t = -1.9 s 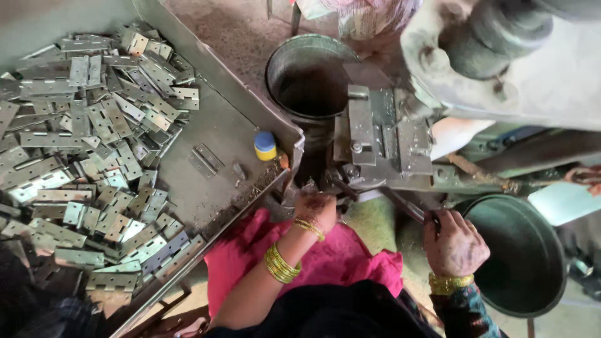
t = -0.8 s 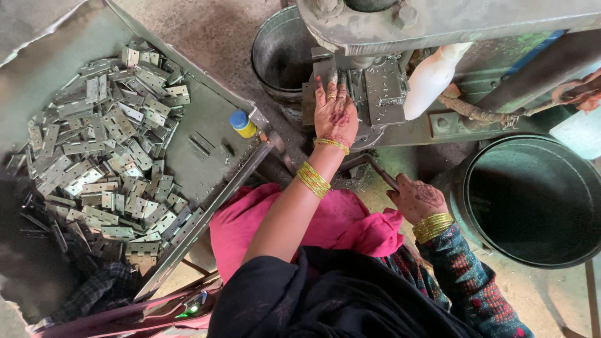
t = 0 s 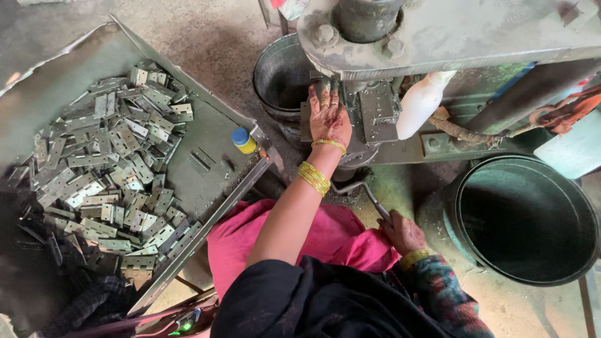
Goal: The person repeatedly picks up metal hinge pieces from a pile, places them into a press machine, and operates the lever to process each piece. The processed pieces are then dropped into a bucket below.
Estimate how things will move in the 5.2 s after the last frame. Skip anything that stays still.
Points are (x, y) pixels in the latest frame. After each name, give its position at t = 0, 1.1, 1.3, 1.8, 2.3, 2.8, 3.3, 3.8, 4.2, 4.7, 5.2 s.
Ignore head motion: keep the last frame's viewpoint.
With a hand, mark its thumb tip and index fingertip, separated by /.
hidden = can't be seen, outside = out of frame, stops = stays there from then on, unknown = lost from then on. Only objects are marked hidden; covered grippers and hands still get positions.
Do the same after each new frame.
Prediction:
bent metal press lever: (377, 205) (344, 203) (344, 203) (344, 203) (357, 186) (368, 185) (368, 185) (368, 192) (370, 205) stops
steel hinge: (202, 161) hidden hidden (196, 172) (222, 178) (351, 142) (347, 126) (349, 129) hidden hidden hidden
left hand: (340, 110)/(336, 97) (204, 166)/(188, 165) (207, 172)/(187, 166) (204, 177)/(194, 176) (226, 180)/(218, 173) (353, 156)/(350, 144) (351, 152)/(348, 144) (345, 140)/(341, 127) (344, 135)/(338, 122) (345, 127)/(340, 119) (341, 126)/(336, 115)
right hand: (377, 216)/(391, 218) (382, 209)/(389, 167) (384, 184)/(394, 154) (387, 185)/(391, 167) (382, 184)/(390, 179) (378, 187)/(387, 178) (375, 196)/(390, 185) (375, 206)/(390, 192) (373, 220)/(386, 221) stops

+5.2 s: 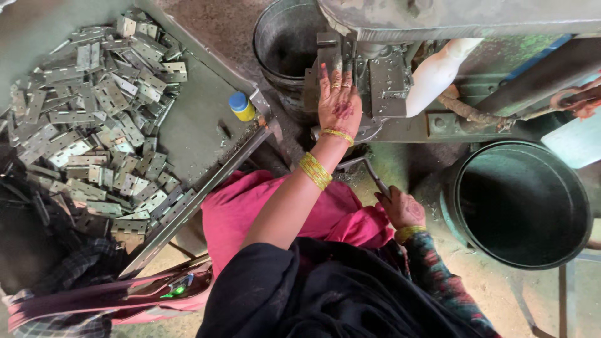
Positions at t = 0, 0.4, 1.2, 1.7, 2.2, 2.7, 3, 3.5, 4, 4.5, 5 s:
bent metal press lever: (377, 178) (377, 177) (379, 160) (380, 158) (381, 157) (378, 152) (378, 172) (376, 173) (376, 175) (377, 176) (380, 167)
left hand: (351, 91)/(347, 78) (354, 85)/(348, 70) (350, 96)/(346, 79) (345, 88)/(346, 71) (365, 107)/(374, 95) (353, 113)/(352, 103) (356, 92)/(351, 77) (354, 97)/(349, 77) (354, 84)/(348, 67) (354, 73)/(350, 65) (350, 95)/(343, 70)
right hand: (375, 194)/(388, 196) (377, 192)/(389, 197) (388, 166)/(401, 157) (394, 151)/(403, 142) (390, 147)/(400, 142) (387, 149)/(397, 142) (378, 187)/(391, 190) (378, 191)/(390, 196) (376, 187)/(388, 190) (377, 189)/(388, 191) (395, 167)/(402, 157)

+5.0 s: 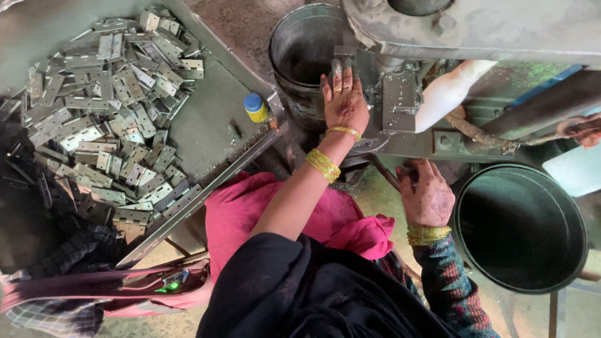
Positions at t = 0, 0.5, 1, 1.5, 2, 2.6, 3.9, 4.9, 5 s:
bent metal press lever: (385, 173) (389, 171) (389, 171) (389, 171) (388, 170) (391, 161) (373, 173) stops
steel hinge: hidden hidden (201, 136) (200, 135) (372, 101) (363, 107) (360, 101) stops
left hand: (359, 98)/(354, 73) (185, 171)/(161, 162) (197, 147)/(197, 147) (192, 139)/(193, 135) (366, 115)/(366, 93) (357, 124)/(356, 113) (353, 115)/(351, 103) (350, 120)/(349, 105) (350, 120)/(350, 105)
right hand: (401, 174)/(408, 164) (411, 170)/(410, 166) (411, 167)/(413, 167) (410, 165)/(415, 161) (409, 163)/(414, 160) (401, 175)/(413, 164) (379, 185)/(395, 178) (376, 188)/(390, 178) (376, 188)/(389, 178)

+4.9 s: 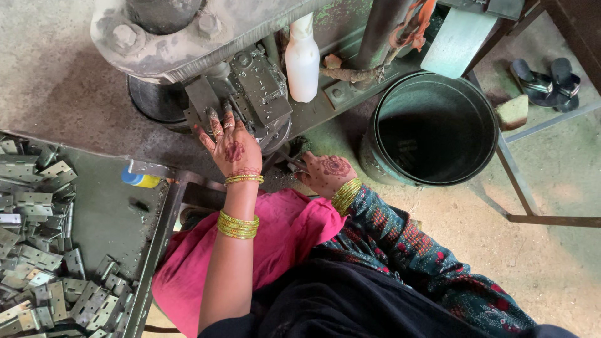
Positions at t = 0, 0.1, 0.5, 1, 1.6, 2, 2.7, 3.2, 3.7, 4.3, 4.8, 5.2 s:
bent metal press lever: (295, 162) (294, 162) (293, 162) (294, 162) (295, 161) (297, 161) (312, 171) (312, 170) (311, 161) (293, 156) stops
left hand: (242, 131)/(234, 117) (242, 131)/(235, 117) (241, 130)/(235, 117) (241, 131)/(236, 118) (242, 130)/(235, 118) (241, 121)/(235, 113) (239, 119)/(235, 111) (237, 111)/(228, 101) (230, 100)/(227, 94) (256, 140)/(242, 125) (247, 107)/(245, 98) (253, 130)/(247, 115)
right hand: (297, 177)/(307, 161) (297, 178)/(306, 161) (296, 177)/(308, 160) (297, 178)/(308, 161) (297, 178)/(309, 160) (297, 177)/(309, 165) (314, 183)/(327, 178) (315, 184)/(329, 180) (317, 181)/(330, 178) (295, 150)/(300, 138) (294, 146)/(300, 139) (295, 153)/(301, 141)

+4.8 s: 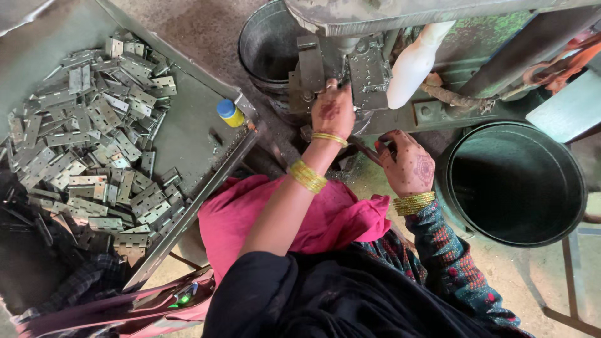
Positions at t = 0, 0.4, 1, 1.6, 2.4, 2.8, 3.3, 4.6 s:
bent metal press lever: (370, 153) (368, 152) (369, 176) (372, 167) stops
steel hinge: hidden hidden hidden hidden hidden hidden (172, 176) (208, 148)
left hand: (342, 95)/(343, 87) (338, 117)/(337, 103) (336, 102)/(332, 95) (335, 88)/(329, 76) (335, 83)/(332, 74) (321, 120)/(314, 101) (174, 181)/(172, 173) (220, 153)/(215, 145)
right hand: (377, 144)/(384, 139) (373, 151)/(382, 142) (370, 190)/(382, 191) (373, 184)/(386, 185) (376, 179)/(391, 177) (384, 162)/(391, 149) (392, 159)/(397, 158) (386, 164)/(389, 157)

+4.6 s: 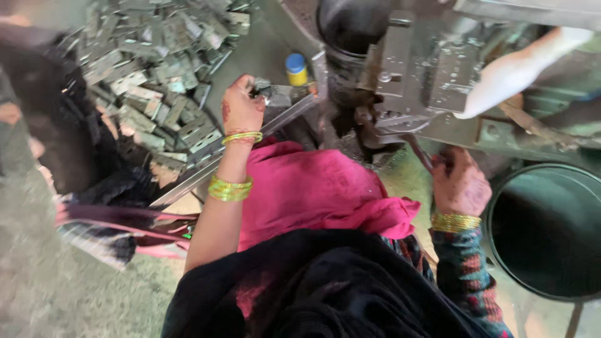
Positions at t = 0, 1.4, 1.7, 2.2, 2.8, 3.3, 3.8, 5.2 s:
bent metal press lever: (422, 156) (407, 172) (414, 168) (411, 173) (424, 145) (424, 144) (424, 143) (424, 149)
steel hinge: (279, 96) (245, 91) stops
left hand: (270, 100)/(267, 90) (410, 71)/(406, 57) (410, 66)/(407, 57) (409, 61)/(407, 49) (399, 109)/(404, 100) (407, 99)/(406, 80) (414, 108)/(404, 87) (408, 109)/(408, 92)
right hand: (439, 160)/(444, 154) (404, 186)/(414, 191) (410, 187)/(424, 192) (408, 187)/(421, 194) (438, 142)/(449, 138) (439, 146)/(450, 144) (435, 153)/(446, 142) (431, 154)/(440, 145)

